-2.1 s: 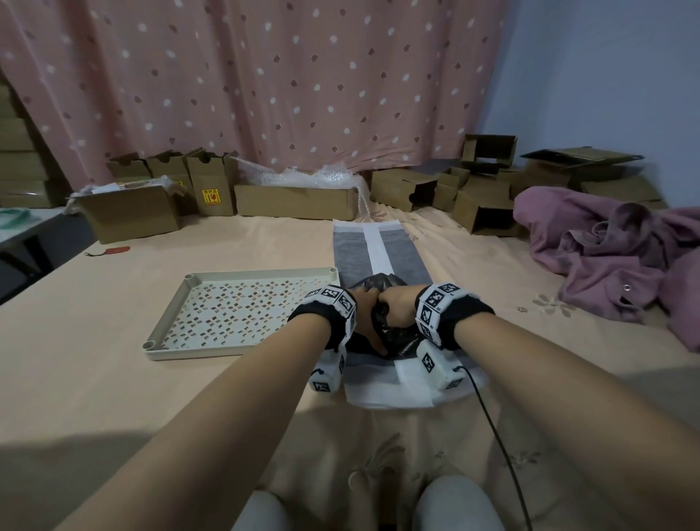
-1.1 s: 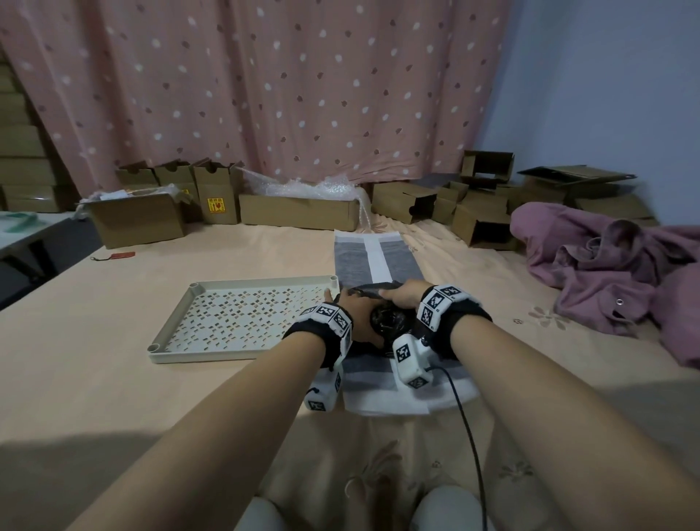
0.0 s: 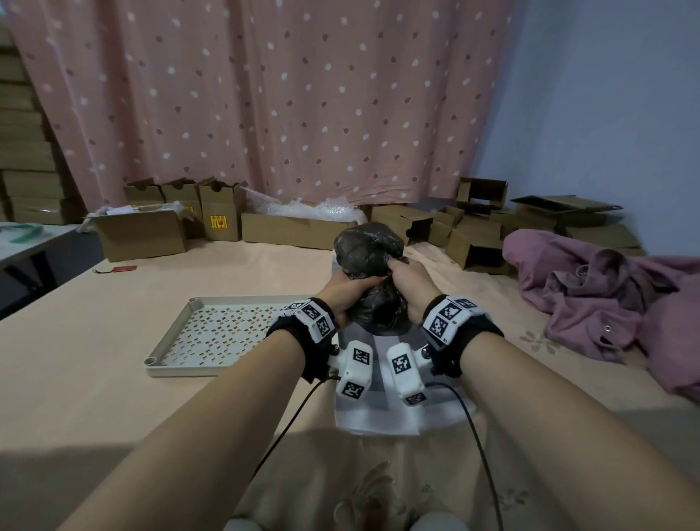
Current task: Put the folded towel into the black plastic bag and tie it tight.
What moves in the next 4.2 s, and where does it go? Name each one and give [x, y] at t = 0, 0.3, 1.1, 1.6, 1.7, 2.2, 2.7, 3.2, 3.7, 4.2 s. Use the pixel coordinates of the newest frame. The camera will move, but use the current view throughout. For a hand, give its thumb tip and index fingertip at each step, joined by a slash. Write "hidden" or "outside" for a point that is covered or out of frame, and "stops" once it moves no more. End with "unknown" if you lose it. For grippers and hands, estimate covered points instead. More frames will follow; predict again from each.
black plastic bag: [372, 277] [377, 285] [382, 295] [386, 302] [386, 302] [383, 291] [376, 279] [356, 286] [362, 282] [390, 281]
left hand: [386, 282]/[384, 274] [378, 298]/[382, 285] [380, 310]/[384, 297] [397, 310]/[391, 290] [410, 312]/[397, 288] [408, 321]/[368, 268] [399, 314]/[363, 260] [353, 290]/[356, 286] [366, 290]/[372, 287] [383, 273]/[385, 289]
right hand: [381, 257]/[373, 259] [378, 235]/[397, 244] [381, 243]/[393, 247] [360, 255]/[404, 261] [371, 261]/[398, 267] [380, 266]/[385, 257] [383, 266]/[395, 250] [383, 246]/[408, 252] [359, 278]/[362, 281] [393, 278]/[398, 276]

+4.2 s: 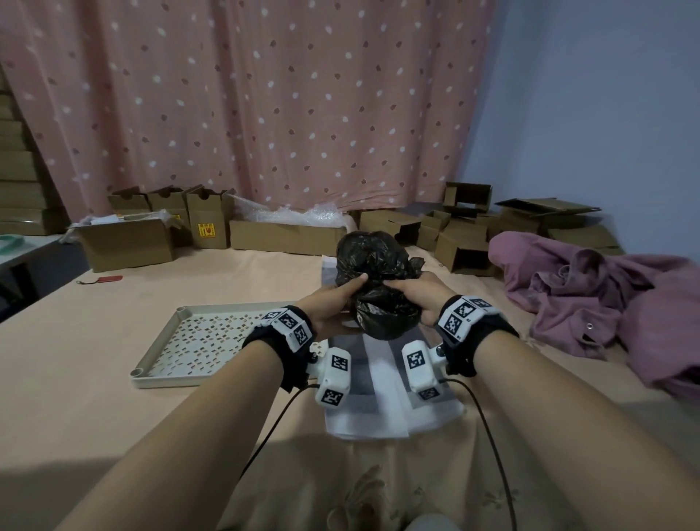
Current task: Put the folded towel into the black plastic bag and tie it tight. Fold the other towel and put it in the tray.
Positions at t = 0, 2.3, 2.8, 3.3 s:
black plastic bag: [377, 285] [495, 312] stops

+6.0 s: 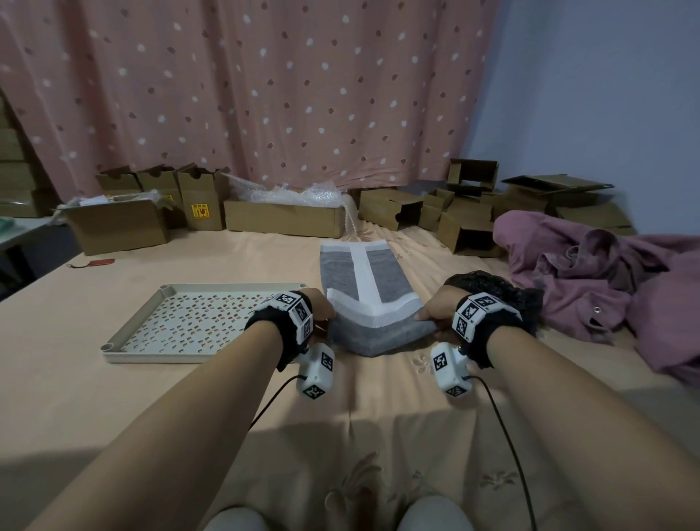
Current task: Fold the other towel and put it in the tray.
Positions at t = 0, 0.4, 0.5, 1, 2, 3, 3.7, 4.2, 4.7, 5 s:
grey and white towel: [370, 301] [371, 313] [372, 318] [374, 342] [371, 337] [375, 349] [375, 349] [381, 351] [368, 322] [348, 306]
right hand: [415, 320]/[429, 319] [427, 334]/[439, 335] [428, 339]/[442, 341] [438, 347]/[451, 362] [389, 268]/[394, 271] [418, 280]/[407, 281] unknown

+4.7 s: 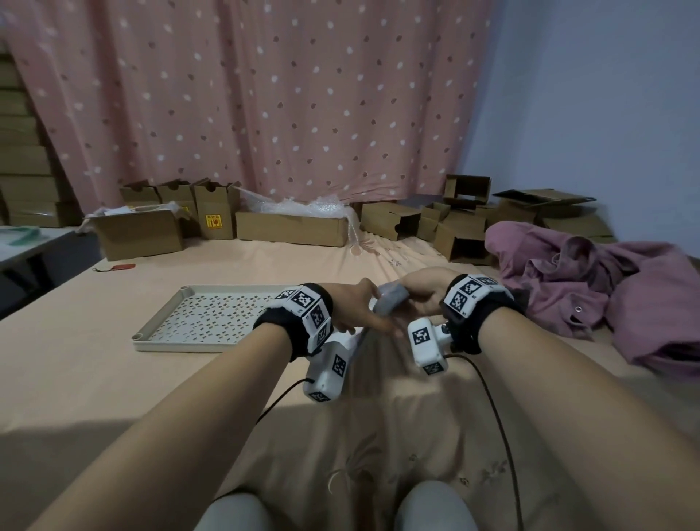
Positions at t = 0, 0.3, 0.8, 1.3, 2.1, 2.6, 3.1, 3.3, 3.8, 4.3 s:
grey and white towel: [370, 315] [352, 303] [329, 298] [311, 286] [255, 304] [252, 318] [246, 313] [242, 288] [240, 316] [298, 319]
white perforated plastic tray: [227, 317] [227, 317] [227, 317] [227, 317] [227, 317] [227, 317] [227, 317] [227, 317] [227, 317] [295, 348]
left hand: [400, 333]/[378, 301] [339, 284]/[352, 285] [316, 272]/[309, 281] [279, 254]/[278, 262] [187, 278]/[178, 285] [187, 294]/[179, 301] [165, 308]/[163, 312] [157, 290]/[158, 292] [166, 305]/[147, 312] [223, 322]/[210, 329]
right hand: [386, 311]/[379, 308] [377, 273]/[373, 280] [410, 307]/[405, 276] [393, 286]/[399, 286] [319, 272]/[322, 272] [294, 289]/[316, 303] [310, 288]/[315, 288] [308, 275]/[303, 274] [299, 305]/[305, 309] [359, 303]/[367, 301]

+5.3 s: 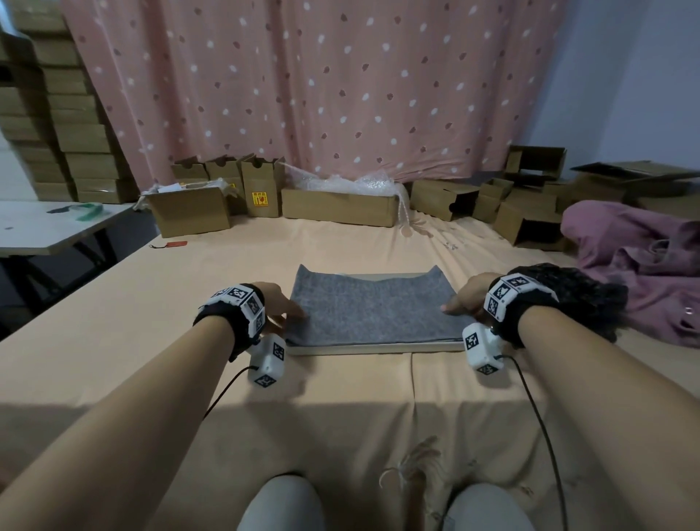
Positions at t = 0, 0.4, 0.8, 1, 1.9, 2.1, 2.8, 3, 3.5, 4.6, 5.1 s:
white perforated plastic tray: [372, 345] [376, 347] [374, 347] [374, 347] [374, 347] [374, 347] [374, 347] [374, 347] [374, 347] [380, 348] [384, 356]
left hand: [303, 313]/[287, 319] [301, 330]/[287, 328] unknown
right hand: [443, 310]/[469, 312] [453, 335]/[462, 328] unknown

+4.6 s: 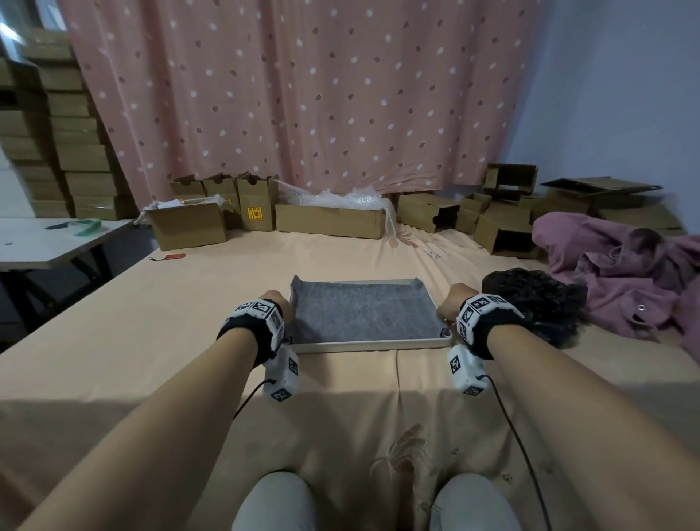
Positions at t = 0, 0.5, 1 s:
grey and white towel: [365, 312] [370, 317] [375, 323]
white perforated plastic tray: [369, 344] [372, 350] [376, 357]

